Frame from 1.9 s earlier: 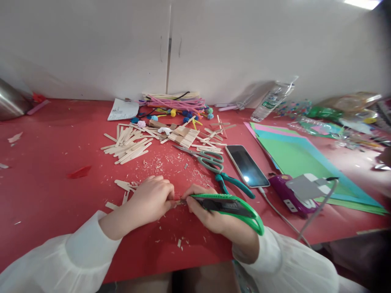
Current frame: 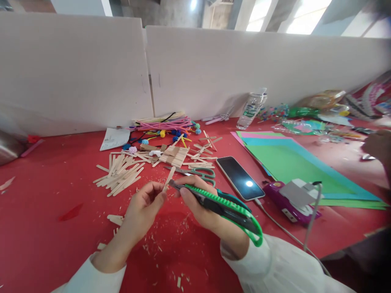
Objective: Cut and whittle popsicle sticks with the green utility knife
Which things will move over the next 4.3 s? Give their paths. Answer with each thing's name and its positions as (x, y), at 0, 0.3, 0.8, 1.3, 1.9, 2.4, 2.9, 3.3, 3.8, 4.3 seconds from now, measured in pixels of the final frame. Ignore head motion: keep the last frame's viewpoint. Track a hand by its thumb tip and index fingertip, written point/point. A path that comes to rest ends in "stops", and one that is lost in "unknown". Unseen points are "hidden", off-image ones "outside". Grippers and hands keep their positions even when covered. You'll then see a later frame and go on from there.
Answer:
green utility knife: (215, 204) (216, 205) (214, 210) (216, 209) (209, 224) (218, 208) (216, 217) (222, 205) (220, 205) (217, 211)
wooden popsicle stick: (169, 180) (169, 180) (168, 179) (168, 179) (167, 179) (165, 180) (167, 180) (168, 179) (173, 193) (169, 181)
left hand: (170, 191)/(166, 193) (169, 192)/(167, 194) (169, 191)/(165, 195) (168, 191)/(165, 196) (171, 194)/(166, 199) (168, 191)/(165, 197) (170, 191)/(166, 198) (172, 192)/(167, 189) (173, 198)/(175, 198) (168, 189)/(168, 193)
right hand: (183, 189)/(176, 186) (181, 190)/(175, 187) (181, 192)/(175, 187) (180, 191)/(174, 187) (178, 196)/(170, 191) (181, 190)/(175, 189) (180, 195)/(174, 192) (187, 187)/(182, 182) (185, 189)/(177, 186) (182, 193)/(175, 190)

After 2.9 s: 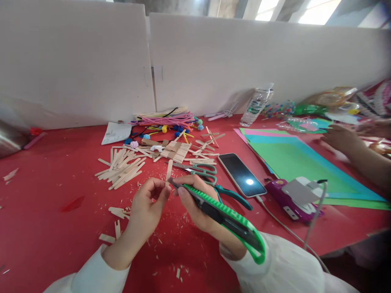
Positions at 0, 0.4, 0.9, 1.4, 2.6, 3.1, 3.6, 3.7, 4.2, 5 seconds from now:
green utility knife: (217, 212) (224, 200) (221, 200) (218, 206) hidden (216, 204) (216, 195) (217, 194) (228, 200) (220, 199)
wooden popsicle stick: (169, 174) (170, 174) (174, 187) (170, 175) (170, 177) (168, 177) (169, 178) (170, 178) (165, 174) (172, 181)
left hand: (171, 185)/(167, 192) (174, 186)/(168, 184) (174, 192)/(176, 193) (169, 184)/(169, 188) (167, 189)/(169, 193) (174, 189)/(171, 201) (172, 190)/(173, 204) (171, 190)/(173, 202) (163, 184)/(169, 187) (175, 193)/(177, 202)
right hand: (181, 189)/(175, 186) (189, 181)/(183, 177) (187, 183)/(179, 180) (183, 187)/(176, 184) unknown

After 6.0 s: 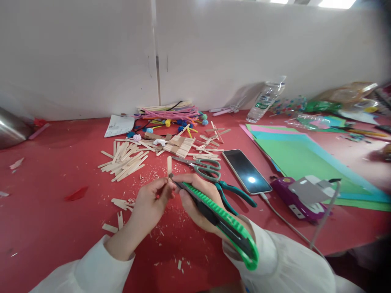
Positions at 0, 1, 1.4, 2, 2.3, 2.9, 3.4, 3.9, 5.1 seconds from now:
green utility knife: (214, 214) (199, 211) (196, 233) (206, 218) (205, 215) (201, 225) (203, 210) (205, 211) (217, 209)
wooden popsicle stick: (170, 170) (163, 185) (164, 191) (163, 186) (164, 186) (165, 187) (168, 182) (169, 178) (174, 171)
left hand: (172, 184)/(172, 196) (162, 173)/(162, 181) (163, 176)/(162, 186) (161, 172)/(160, 182) (162, 174)/(162, 182) (164, 175)/(165, 185) (169, 186)/(169, 186) (170, 187)/(168, 190) (179, 185)/(174, 180)
right hand: (181, 191)/(173, 183) (174, 201)/(166, 194) (178, 211)/(165, 205) (182, 201)/(172, 192) (179, 203)/(169, 194) (178, 206)/(167, 201) (179, 198)/(172, 191) (181, 197)/(172, 189) (187, 191)/(181, 183)

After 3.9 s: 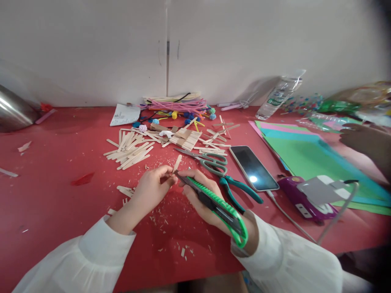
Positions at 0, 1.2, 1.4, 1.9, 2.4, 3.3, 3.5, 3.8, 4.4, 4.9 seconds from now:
green utility knife: (212, 203) (224, 201) (222, 211) (225, 209) (223, 215) (231, 200) (227, 211) (222, 216) (230, 205) (225, 210)
wooden popsicle stick: (175, 168) (180, 162) (180, 162) (174, 160) (179, 161) stops
left hand: (176, 177)/(174, 181) (185, 176)/(180, 171) (189, 179)/(182, 177) (182, 174)/(177, 175) stops
right hand: (187, 188)/(178, 179) (194, 182)/(188, 173) (193, 185)/(186, 176) (195, 186)/(188, 176) (193, 187)/(185, 178) (197, 180)/(193, 173) (193, 186)/(188, 175) (191, 188)/(187, 178) (196, 183)/(192, 172) (194, 186)/(187, 175)

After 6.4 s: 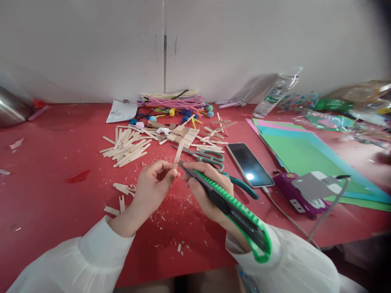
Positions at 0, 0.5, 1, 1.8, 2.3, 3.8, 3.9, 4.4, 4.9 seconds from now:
green utility knife: (225, 203) (226, 201) (226, 195) (227, 211) (230, 185) (219, 197) (217, 202) (203, 207) (197, 204)
wooden popsicle stick: (178, 156) (180, 156) (180, 156) (178, 157) (177, 155) (168, 151) (171, 154) (178, 164) (177, 163)
left hand: (178, 170)/(176, 175) (177, 169)/(176, 175) (178, 169)/(176, 175) (178, 170)/(174, 170) (177, 169)/(172, 168) (168, 159)/(167, 152) (172, 160)/(170, 155) (184, 178)/(174, 172) (182, 179)/(173, 175)
right hand: (192, 178)/(184, 169) (192, 176)/(184, 168) (192, 175)/(184, 167) (192, 186)/(180, 176) (203, 163)/(198, 153) (194, 179)/(190, 177) (195, 183)/(192, 179) (186, 188)/(183, 181) (181, 187)/(177, 182)

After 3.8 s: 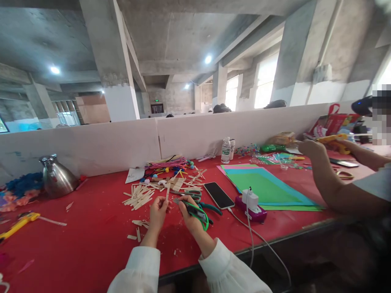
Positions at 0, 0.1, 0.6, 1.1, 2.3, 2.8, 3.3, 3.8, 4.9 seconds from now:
green utility knife: (194, 212) (193, 213) (186, 218) (184, 218) hidden (182, 204) (181, 196) (189, 193) (175, 204)
wooden popsicle stick: (167, 194) (170, 194) (171, 195) (171, 196) hidden (169, 194) (161, 193) (158, 192) (158, 188)
left hand: (168, 198)/(167, 195) (170, 198)/(169, 196) (174, 201)/(171, 203) (173, 202)/(170, 205) unknown
right hand: (179, 202)/(179, 203) (179, 203)/(179, 202) (176, 207)/(174, 204) (174, 208)/(172, 206) unknown

